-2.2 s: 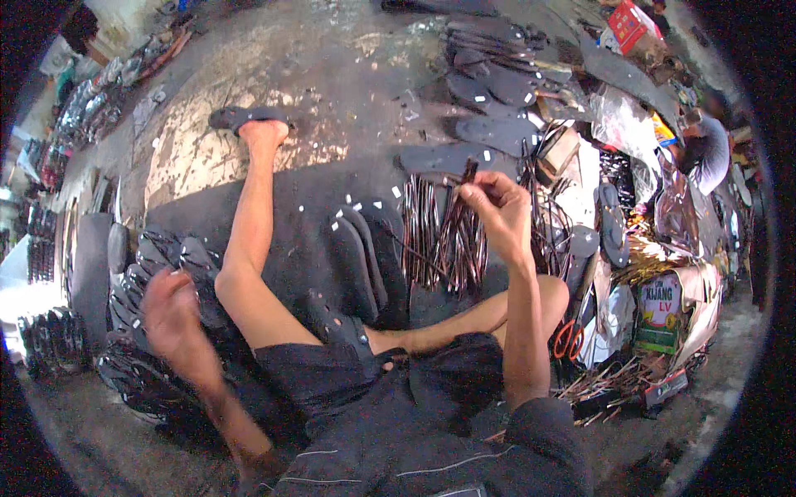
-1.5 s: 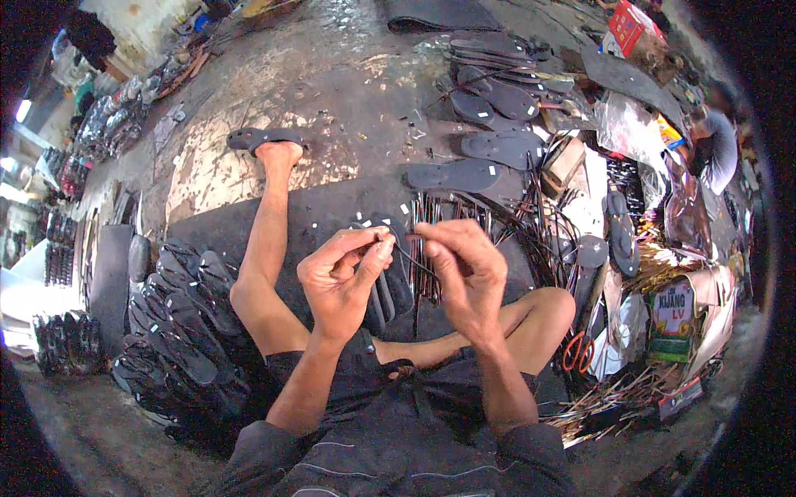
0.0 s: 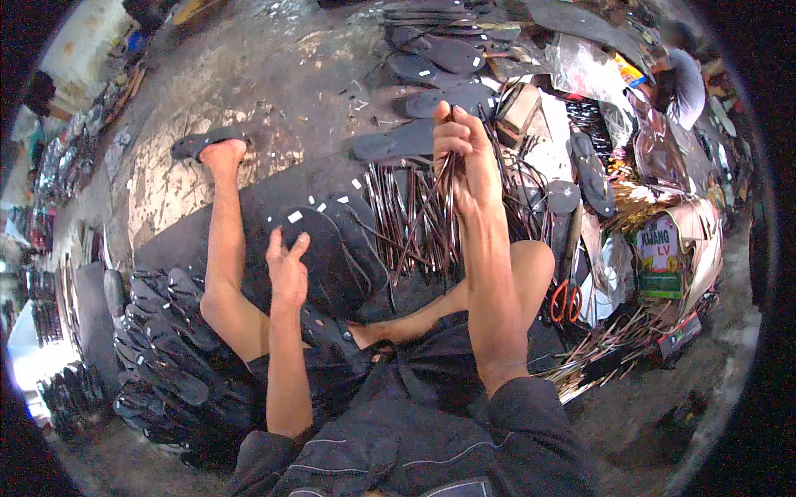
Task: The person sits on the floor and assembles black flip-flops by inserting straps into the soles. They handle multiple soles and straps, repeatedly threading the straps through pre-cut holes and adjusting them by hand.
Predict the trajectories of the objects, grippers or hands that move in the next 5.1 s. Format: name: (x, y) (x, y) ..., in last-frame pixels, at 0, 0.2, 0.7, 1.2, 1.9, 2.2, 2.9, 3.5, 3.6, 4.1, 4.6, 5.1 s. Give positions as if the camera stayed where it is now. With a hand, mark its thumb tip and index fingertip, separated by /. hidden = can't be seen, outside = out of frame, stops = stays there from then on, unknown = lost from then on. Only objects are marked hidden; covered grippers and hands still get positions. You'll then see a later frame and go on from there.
black flip-flop sole: (311, 271) (330, 263) (330, 236) (340, 241) (344, 240) (346, 238) (338, 234) (330, 233) (331, 229) (335, 224) (344, 227) (343, 230)
glossy dark brown strap pair: (448, 174) (382, 234) (370, 249) (361, 253) (363, 251) (364, 245) (362, 236) (356, 227) (354, 226) (352, 230) (358, 240) (364, 252)
left hand: (306, 237)/(295, 222) (311, 239)/(310, 225) (329, 256)/(316, 223) (340, 263)/(328, 226) (341, 256)/(332, 224) (338, 248)/(330, 211) (339, 251)/(328, 210) (331, 235)/(321, 210) (333, 240)/(325, 212) (333, 237)/(325, 205) (338, 239)/(329, 200) (343, 253)/(341, 211)
right hand: (466, 109)/(449, 108) (369, 207)/(372, 204) (347, 239)/(352, 227) (358, 251)/(352, 228) (361, 243)/(355, 224) (362, 241)/(354, 220) (360, 239)/(350, 221) (354, 224)/(350, 208) (354, 230)/(347, 215) (351, 234)/(350, 216) (358, 230)/(350, 214) (360, 235)/(354, 227)

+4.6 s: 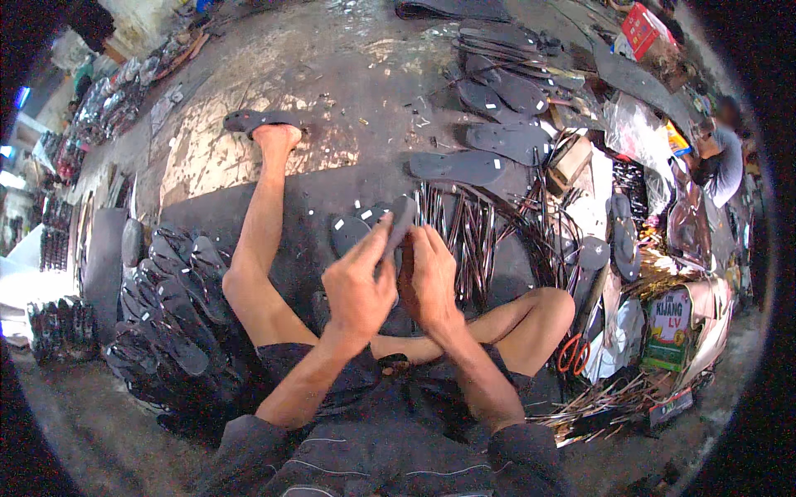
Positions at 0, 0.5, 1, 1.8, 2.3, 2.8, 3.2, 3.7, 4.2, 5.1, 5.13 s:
black flip-flop sole: (393, 239) (393, 242) (372, 227) (361, 203) (376, 202) (381, 228) (341, 231) (362, 236) (358, 248) (387, 308) (356, 303)
glossy dark brown strap pair: (403, 255) (408, 268) (420, 229) (422, 184) (428, 190) (405, 231) (398, 278) (397, 257) (392, 245) (395, 300) (358, 308)
left hand: (386, 249)/(386, 210) (389, 264)/(398, 224) (348, 281)/(348, 226) (366, 248)/(362, 222) (388, 253)/(381, 229) (366, 258)/(379, 234) (349, 245)/(332, 218) (373, 251)/(364, 237) (359, 255)/(350, 234) (385, 352)/(364, 323) (355, 348)/(332, 322)
right hand: (405, 245)/(401, 227) (408, 250)/(403, 241) (440, 222)/(445, 195) (401, 238)/(410, 238) (397, 245)/(402, 249) (414, 258)/(426, 240) (434, 225)/(422, 220) (398, 243)/(402, 234) (399, 246)/(418, 196) (400, 294)/(394, 240) (413, 265)/(411, 231)

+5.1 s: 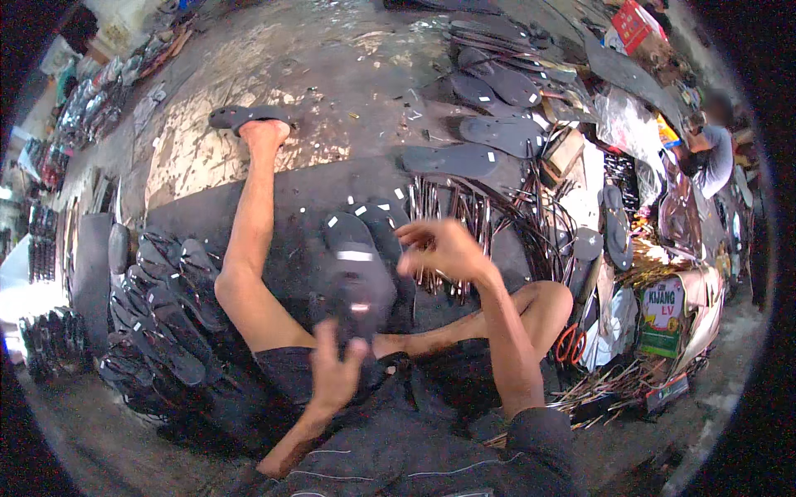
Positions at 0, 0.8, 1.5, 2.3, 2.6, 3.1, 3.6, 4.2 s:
black flip-flop sole: (356, 298) (162, 384) hidden hidden hidden hidden hidden hidden
glossy dark brown strap pair: hidden hidden (466, 167) (468, 257) (433, 275) (421, 273) (528, 218) (395, 243)
left hand: (357, 344)/(331, 318) (170, 393)/(156, 404) (165, 273)/(155, 254) (462, 172)/(447, 143) (434, 222)/(437, 210) (377, 241)/(374, 222) (260, 222)/(254, 207) (383, 247)/(381, 228)
right hand: (412, 258)/(409, 223) (418, 196)/(428, 199) (472, 154)/(466, 157) (500, 228)/(495, 229) (442, 237)/(436, 234) (445, 242)/(446, 224) (551, 215)/(544, 211) (391, 255)/(392, 234)

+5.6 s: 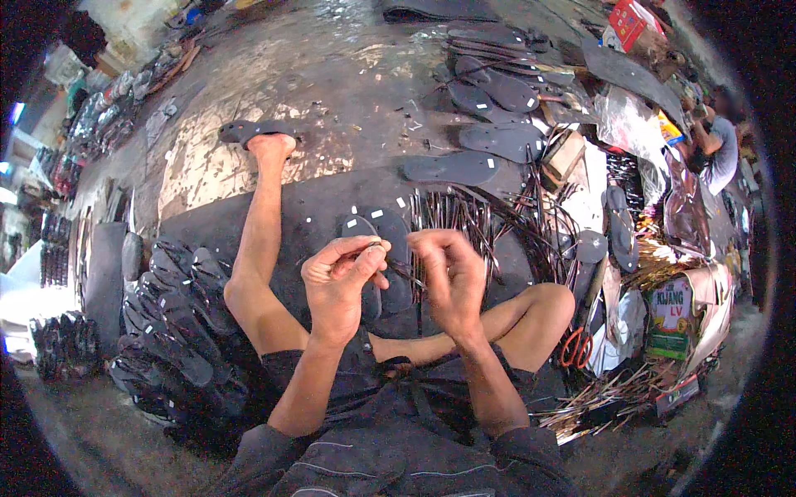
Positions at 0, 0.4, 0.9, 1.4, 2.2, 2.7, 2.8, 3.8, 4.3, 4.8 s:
black flip-flop sole: (367, 271) (367, 271) (367, 271) (367, 271) (383, 247) (376, 250) (383, 253) (397, 257) (395, 254) (366, 238)
glossy dark brown strap pair: (402, 270) (386, 262) (377, 256) (389, 265) (403, 266) (393, 271) (394, 273) (406, 270) (420, 276) (415, 233)
left hand: (376, 252)/(377, 238) (380, 257)/(377, 243) (370, 259)/(364, 241) (375, 251)/(380, 241) (373, 262)/(369, 236) (367, 278)/(363, 240) (371, 279)/(367, 239) (386, 273)/(386, 234) (380, 280)/(375, 225) (341, 285)/(343, 234)
right hand: (428, 241)/(418, 238) (385, 268)/(384, 252) (394, 261)/(389, 246) (392, 266)/(391, 252) (387, 258)/(391, 253) (382, 265)/(383, 255) (386, 264)/(386, 252) (404, 260)/(405, 252) (416, 260)/(410, 249) (437, 243)/(438, 224)

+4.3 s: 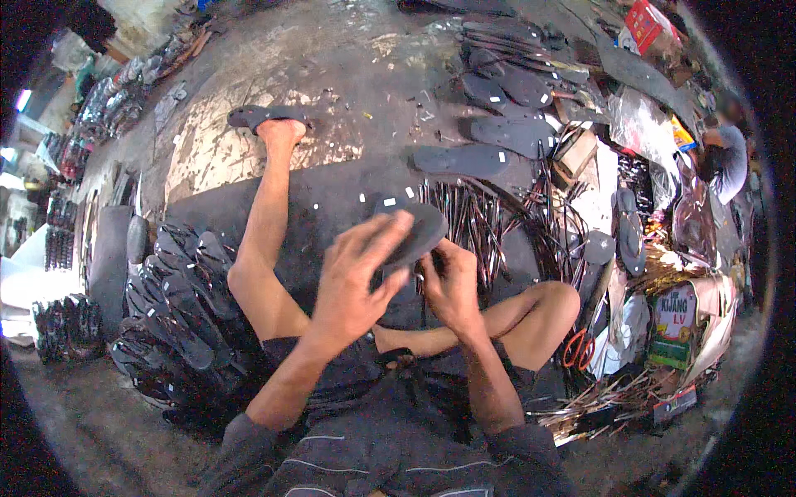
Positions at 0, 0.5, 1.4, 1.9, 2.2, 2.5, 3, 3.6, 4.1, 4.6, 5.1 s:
black flip-flop sole: (400, 244) (372, 224) (368, 195) (370, 213) (392, 220) (401, 239) (361, 227) (374, 240) (378, 226) (431, 262) (338, 278)
glossy dark brown strap pair: (425, 268) (421, 224) (420, 181) (404, 199) (411, 211) (417, 245) (396, 246) (400, 236) (390, 223) (429, 249) (349, 267)
left hand: (384, 271)/(381, 214) (345, 274)/(349, 223) (379, 245)/(375, 221) (375, 244)/(379, 224) (380, 252)/(392, 229) (368, 267)/(365, 234) (374, 243)/(366, 233) (379, 245)/(368, 222) (350, 255)/(331, 231) (384, 296)/(390, 280) (351, 311)/(338, 300)
right hand: (422, 252)/(416, 240) (444, 235)/(446, 216) (407, 235)/(413, 234) (414, 235)/(407, 236) (409, 262)/(403, 254) (432, 252)/(432, 246) (403, 236)/(408, 224) (403, 231)/(399, 213) (435, 217)/(426, 207) (443, 223)/(446, 200) (451, 233)/(455, 211)

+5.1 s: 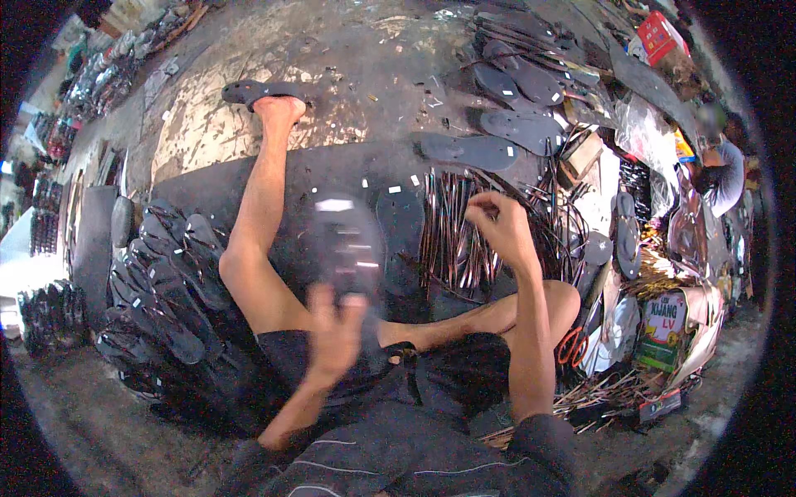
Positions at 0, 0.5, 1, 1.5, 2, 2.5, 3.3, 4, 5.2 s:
black flip-flop sole: (347, 267) (139, 379) hidden hidden hidden hidden hidden hidden hidden
glossy dark brown strap pair: (353, 255) (132, 373) hidden hidden hidden hidden hidden hidden hidden
black flip-flop sole: (373, 230) (373, 230) (373, 230) (373, 230) (373, 230) (373, 230) (376, 218) (407, 222) (417, 236)
glossy dark brown strap pair: hidden hidden (493, 191) (468, 233) (435, 237) (429, 249) (482, 193) (441, 248) (429, 258)
left hand: (355, 302)/(340, 289) (158, 391)/(148, 403) (144, 300)/(128, 289) (388, 183)/(395, 182) (411, 226)/(412, 205) (418, 227)/(418, 209) (394, 211)/(380, 188) (408, 242)/(403, 216) (408, 247)/(413, 213)
right hand: (461, 225)/(465, 202) (436, 185)/(447, 178) (489, 167)/(493, 159) (530, 217)/(525, 210) (450, 222)/(454, 216) (429, 240)/(429, 216) (455, 214)/(462, 201) (428, 239)/(436, 229) (426, 242)/(426, 234)

